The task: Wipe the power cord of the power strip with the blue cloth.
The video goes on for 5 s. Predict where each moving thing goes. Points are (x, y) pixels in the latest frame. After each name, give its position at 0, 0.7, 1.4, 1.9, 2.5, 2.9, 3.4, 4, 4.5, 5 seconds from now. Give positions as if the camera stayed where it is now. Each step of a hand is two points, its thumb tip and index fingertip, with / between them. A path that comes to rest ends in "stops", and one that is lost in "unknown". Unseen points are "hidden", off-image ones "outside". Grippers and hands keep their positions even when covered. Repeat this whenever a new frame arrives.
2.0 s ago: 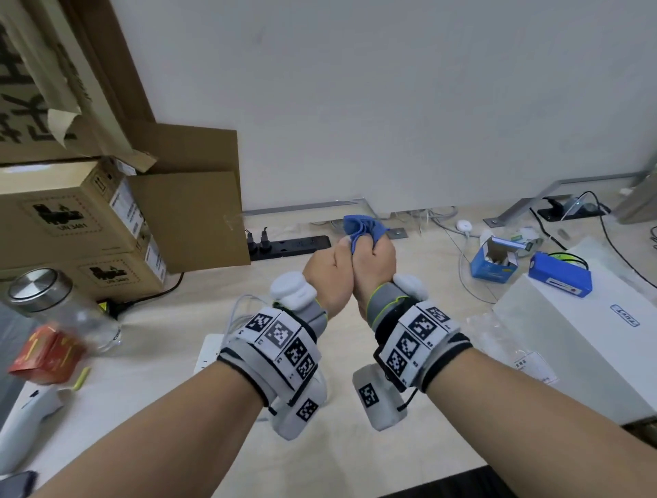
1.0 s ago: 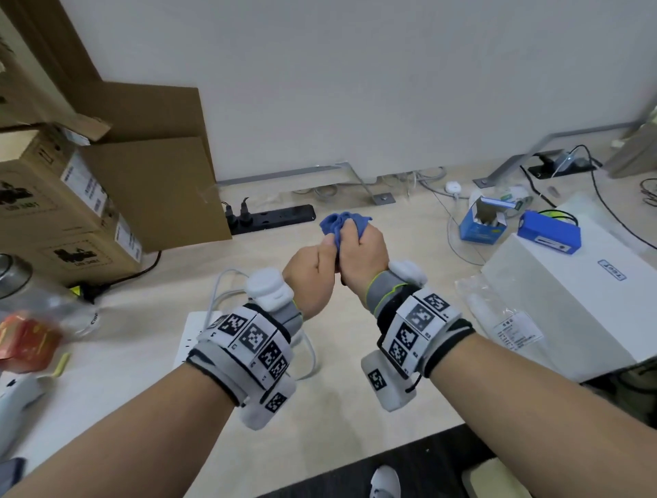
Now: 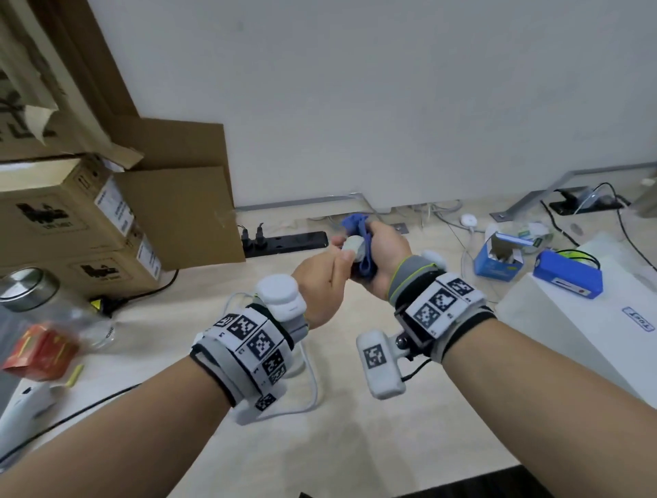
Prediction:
blue cloth: (360, 241) (362, 233) (362, 222) (361, 222) (351, 240) (346, 236) (355, 244) (333, 226) (340, 246) (341, 237)
grey power cord with plug: (310, 375) (307, 363) (305, 373) (304, 378) (302, 387) (301, 388) (296, 394) (292, 396) (282, 392) (281, 391)
left hand: (346, 248)/(343, 275) (343, 247)/(340, 265) (332, 243)/(331, 260) (341, 257)/(346, 266) (326, 274)/(328, 272) (326, 275)/(327, 271) (330, 258)/(322, 268) (312, 267)/(314, 263) (303, 257)/(303, 281) (312, 273)/(316, 289)
right hand: (359, 223)/(345, 229) (373, 206)/(349, 217) (374, 199)/(350, 216) (377, 206)/(346, 220) (348, 243)/(333, 248) (330, 236)/(322, 241) (394, 234)/(377, 254) (325, 232)/(323, 242) (352, 226)/(328, 242) (340, 231)/(325, 242)

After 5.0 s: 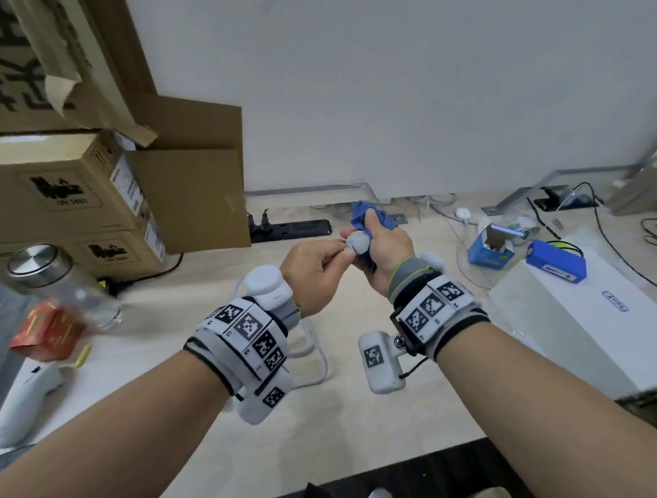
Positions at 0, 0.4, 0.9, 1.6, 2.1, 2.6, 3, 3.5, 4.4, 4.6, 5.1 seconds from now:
blue cloth: (369, 219) (365, 234) (370, 235) (380, 210) (364, 232) (365, 230) (365, 221) (377, 218) (392, 224) (382, 229) (368, 215)
grey power cord with plug: (320, 356) (324, 359) (327, 356) (332, 353) (328, 353) (328, 303) (325, 340) (326, 351) (330, 359) (329, 364) (322, 367)
left hand: (349, 249)/(349, 265) (340, 234)/(345, 255) (336, 222)/(347, 249) (369, 231)/(361, 253) (337, 216)/(339, 235) (330, 228)/(340, 236) (344, 223)/(349, 236) (344, 233)/(332, 235) (371, 243)/(371, 258) (359, 248)/(352, 261) (359, 249)/(355, 245)
right hand: (367, 212)/(353, 223) (371, 203)/(348, 209) (385, 210)/(357, 218) (376, 212)/(362, 216) (378, 205)/(364, 214) (370, 215)/(364, 211) (349, 232)/(346, 215) (387, 193)/(370, 200) (404, 186)/(380, 205) (394, 200)/(374, 210) (382, 213)/(365, 227)

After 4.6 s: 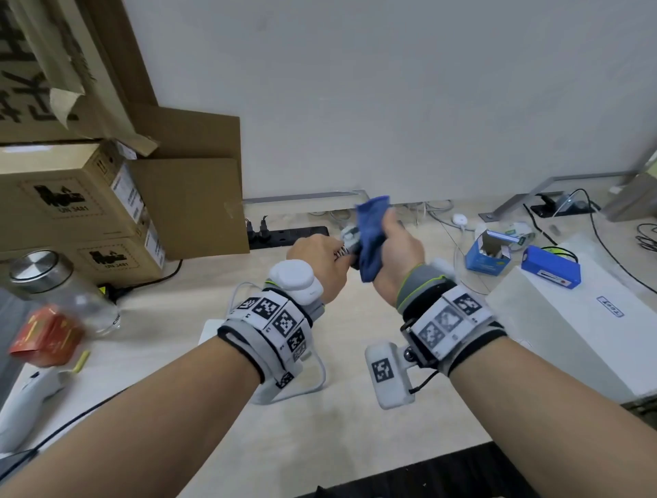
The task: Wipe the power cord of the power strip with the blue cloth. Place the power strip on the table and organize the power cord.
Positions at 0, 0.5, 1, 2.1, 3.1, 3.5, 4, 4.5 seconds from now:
blue cloth: (372, 236) (358, 222) (337, 228) (317, 257) (310, 280) (325, 298) (339, 321) (277, 315)
grey power cord with plug: (320, 370) (313, 373) (305, 364) (290, 363) (272, 352) (280, 355) (270, 307) (228, 320)
left hand: (349, 255)/(342, 267) (349, 256)/(346, 252) (329, 261)/(332, 260) (310, 291)/(308, 289) (291, 281)/(285, 299) (294, 297)/(303, 307) (310, 325)/(314, 326) (259, 314)/(266, 313)
right hand: (382, 207)/(364, 217) (372, 220)/(355, 234) (350, 221)/(343, 239) (322, 258)/(329, 240) (314, 258)/(310, 279) (336, 277)/(332, 293) (344, 300)/(350, 315) (275, 310)/(278, 303)

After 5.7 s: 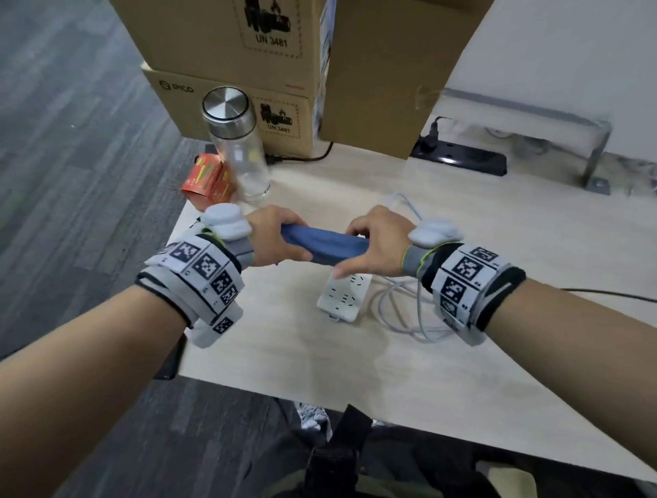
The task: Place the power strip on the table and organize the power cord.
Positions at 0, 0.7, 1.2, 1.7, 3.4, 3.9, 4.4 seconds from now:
blue cloth: (324, 244) (257, 267) (239, 256) (254, 263) (310, 274) stops
white power strip: (345, 294) (345, 294) (345, 294) (345, 294) outside outside outside
grey power cord with plug: (403, 303) (403, 303) (403, 303) (403, 303) (532, 292) (510, 276) (480, 243)
left hand: (310, 253)/(307, 235) (268, 270)/(261, 276) (232, 233)/(254, 245) (258, 251)/(244, 236) (624, 194)/(649, 207) (497, 290)/(492, 290) (465, 217)/(472, 199)
right hand: (329, 265)/(355, 252) (263, 236)/(269, 272) (260, 235)/(252, 244) (271, 245)/(274, 243) (605, 229)/(605, 205) outside (626, 303)/outside

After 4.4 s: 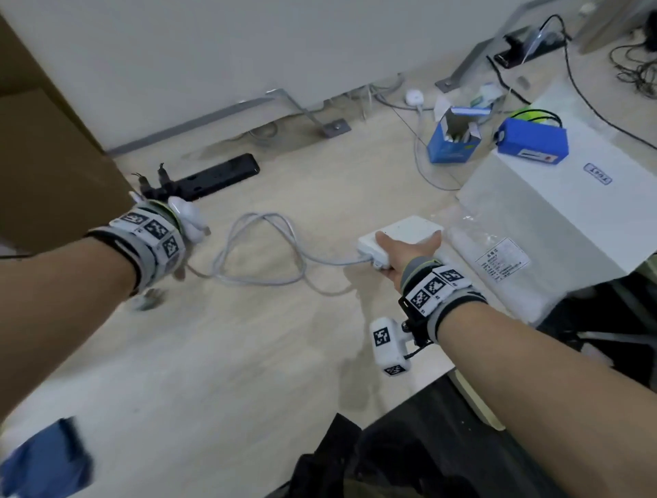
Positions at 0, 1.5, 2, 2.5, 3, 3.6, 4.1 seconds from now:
white power strip: (401, 238) (430, 253) (397, 246) (417, 264) (411, 260) stops
grey power cord with plug: (265, 252) (299, 204) (320, 172) (283, 182) stops
left hand: (204, 261)/(206, 235) (270, 182)/(263, 186) (316, 176)/(298, 152) (416, 235)/(413, 219) (400, 234)/(395, 222) (368, 197)/(362, 187) (310, 156)/(320, 168)
right hand: (376, 233)/(435, 234) (414, 228)/(454, 225) (388, 240)/(416, 224) (467, 238)/(460, 232) (452, 226)/(457, 222) (415, 120)/(409, 122) (351, 107)/(345, 102)

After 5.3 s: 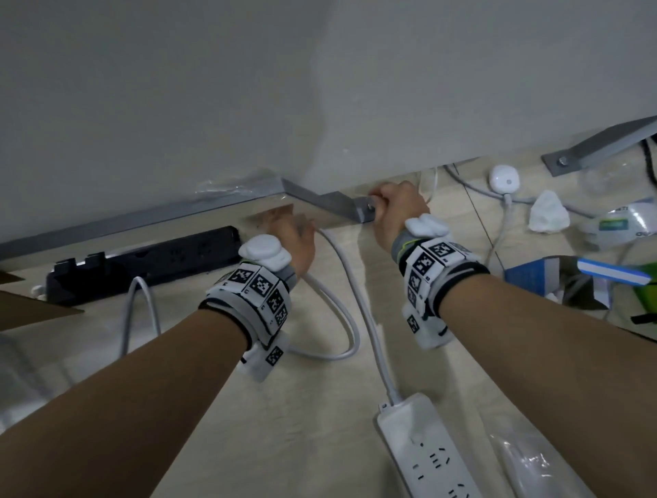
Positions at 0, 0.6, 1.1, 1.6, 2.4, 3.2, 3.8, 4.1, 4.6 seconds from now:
grey power cord with plug: (334, 293) (329, 297) (333, 297) (339, 304) (342, 307) stops
white cable tie: hidden hidden (330, 245) (365, 213) (357, 229) (355, 228) (359, 221) stops
left hand: (307, 217)/(294, 210) (307, 214)/(301, 206) (329, 221)/(335, 229) (349, 229)/(352, 238) (348, 226)/(353, 233) stops

